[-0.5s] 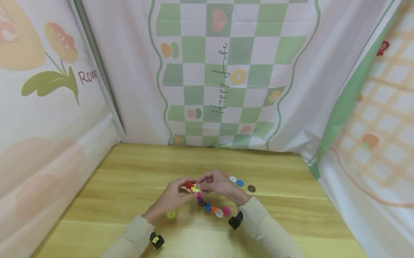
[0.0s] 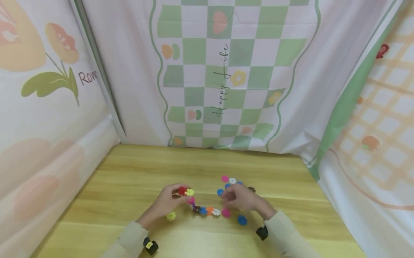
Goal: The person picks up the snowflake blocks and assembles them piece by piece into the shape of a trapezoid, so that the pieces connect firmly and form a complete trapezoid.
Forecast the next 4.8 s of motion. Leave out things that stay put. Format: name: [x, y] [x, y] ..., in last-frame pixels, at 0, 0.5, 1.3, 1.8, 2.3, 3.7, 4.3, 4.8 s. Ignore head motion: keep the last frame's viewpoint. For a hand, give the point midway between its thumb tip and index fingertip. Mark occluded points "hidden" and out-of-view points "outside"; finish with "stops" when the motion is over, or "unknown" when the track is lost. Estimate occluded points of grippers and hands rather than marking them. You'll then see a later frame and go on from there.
multicolored snowflake block chain: [195, 208] [194, 201] [197, 197] [199, 197] [201, 200] stops
magenta snowflake block: [226, 213] [226, 214] [205, 187] [201, 187] stops
blue snowflake block: [221, 192] [221, 192] hidden hidden hidden [219, 190] [208, 189] [206, 189]
left hand: [200, 193] [198, 188] [200, 186] [202, 186] [205, 189] [208, 188] stops
right hand: [230, 202] [235, 216] [215, 188] [211, 187] [210, 189] [228, 191] [218, 187] [216, 188]

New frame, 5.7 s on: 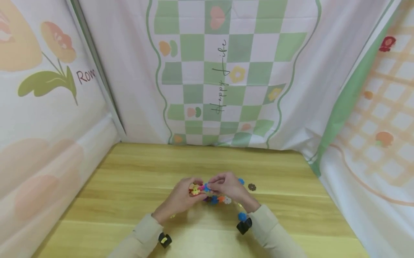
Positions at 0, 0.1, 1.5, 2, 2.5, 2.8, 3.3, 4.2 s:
pink snowflake block: hidden hidden hidden hidden [223, 173] [223, 173] [223, 174] [218, 182]
right hand: [217, 185] [217, 185] [217, 182] [216, 185] [228, 172] [232, 171] [230, 174] [226, 181]

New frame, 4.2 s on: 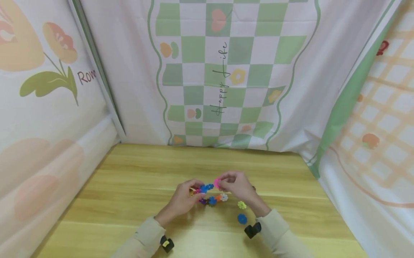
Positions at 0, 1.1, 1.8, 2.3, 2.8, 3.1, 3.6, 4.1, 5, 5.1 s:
multicolored snowflake block chain: [203, 200] [209, 199] [209, 202] [208, 204] stops
pink snowflake block: [217, 183] [210, 183] [208, 184] [208, 185] [211, 185] stops
white snowflake block: hidden hidden [233, 177] [224, 176] [216, 180] stops
blue snowflake block: [240, 184] [240, 184] [240, 184] [240, 184] [240, 184] [240, 184] [240, 184] [240, 183] [229, 174] [228, 175]
left hand: [214, 190] [222, 184] [220, 185] [221, 186] stops
right hand: [226, 182] [227, 174] [242, 177] [232, 176] [225, 180] [223, 183] [234, 175] [249, 180] [238, 173] [237, 173]

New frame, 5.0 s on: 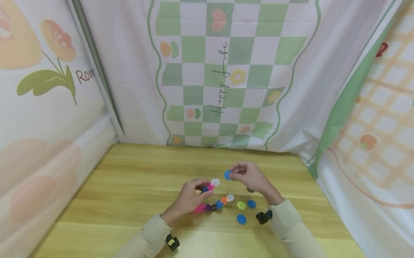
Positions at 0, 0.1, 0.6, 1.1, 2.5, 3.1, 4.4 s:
multicolored snowflake block chain: [208, 207] [207, 207] [207, 205] [209, 201] [217, 188] stops
blue snowflake block: [228, 175] [227, 175] [223, 179] [224, 180] [220, 178] [222, 183] [221, 183]
yellow snowflake block: [241, 205] [241, 205] [241, 205] [241, 205] [240, 205] [242, 205] [227, 179]
left hand: [222, 188] [222, 188] [223, 189] [223, 187] [233, 179] [236, 183] [234, 184]
right hand: [237, 174] [236, 174] [232, 177] [232, 177] [249, 202] [249, 206] [238, 178]

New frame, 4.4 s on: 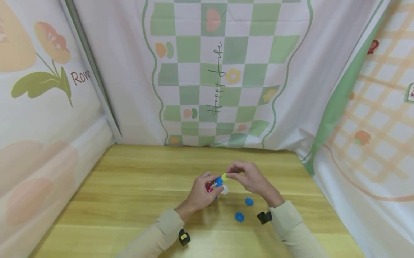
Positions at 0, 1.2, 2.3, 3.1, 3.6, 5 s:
multicolored snowflake block chain: [215, 188] [215, 193] [205, 200] [178, 187] [178, 188] [194, 210]
yellow snowflake block: hidden hidden hidden [172, 192] [173, 193] [187, 212]
magenta snowflake block: hidden hidden hidden [172, 187] [172, 187] [189, 205]
blue snowflake block: hidden hidden [204, 188] [171, 175] [171, 176] [190, 192]
pink snowflake block: hidden hidden hidden [172, 169] [171, 170] [191, 185]
white snowflake block: hidden [214, 186] hidden [172, 164] [171, 165] [192, 178]
yellow snowflake block: [224, 177] [223, 178] [214, 167] [170, 151] [167, 152] [192, 165]
yellow snowflake block: hidden hidden hidden [168, 215] [168, 215] [202, 177]
left hand: [232, 182] [228, 189] [225, 169] [182, 155] [179, 155] [203, 168]
right hand: [235, 176] [233, 178] [243, 177] [204, 211] [181, 219] [210, 180]

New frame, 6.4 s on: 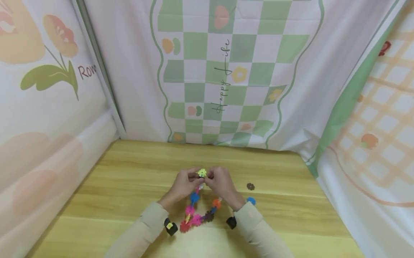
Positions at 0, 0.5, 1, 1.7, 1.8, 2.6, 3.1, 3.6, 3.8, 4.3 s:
multicolored snowflake block chain: [195, 217] [195, 217] [195, 219] [196, 221] [196, 220] [200, 219] [203, 224] stops
yellow snowflake block: [188, 219] [187, 220] [187, 223] [188, 223] [188, 223] [193, 224] [199, 231] stops
magenta snowflake block: [190, 211] [189, 213] [189, 214] [189, 215] [190, 216] [195, 215] [197, 223] stops
blue snowflake block: [195, 198] [192, 198] [191, 200] [192, 201] [193, 201] [196, 201] [197, 207] stops
pink snowflake block: [197, 191] [193, 191] [193, 193] [194, 194] [194, 194] [197, 194] [197, 200] stops
white snowflake block: [201, 186] [194, 186] [194, 187] [195, 188] [195, 188] [198, 188] [196, 193] stops
yellow snowflake block: [202, 173] [196, 173] [195, 175] [196, 175] [196, 175] [199, 174] [194, 179] stops
blue snowflake block: [240, 215] [240, 215] [242, 216] [222, 192] [218, 189] [206, 183] [205, 188] stops
brown snowflake block: [250, 186] [250, 186] [250, 186] [250, 186] [250, 186] [250, 186] [251, 186] [251, 185] [249, 186] [214, 187]
left hand: [212, 173] [206, 174] [206, 175] [207, 175] [207, 175] [209, 175] [211, 181] stops
right hand: [213, 179] [229, 184] [249, 221] [232, 192] [228, 188] [217, 183] [228, 181] [259, 187] [255, 188] [224, 190]

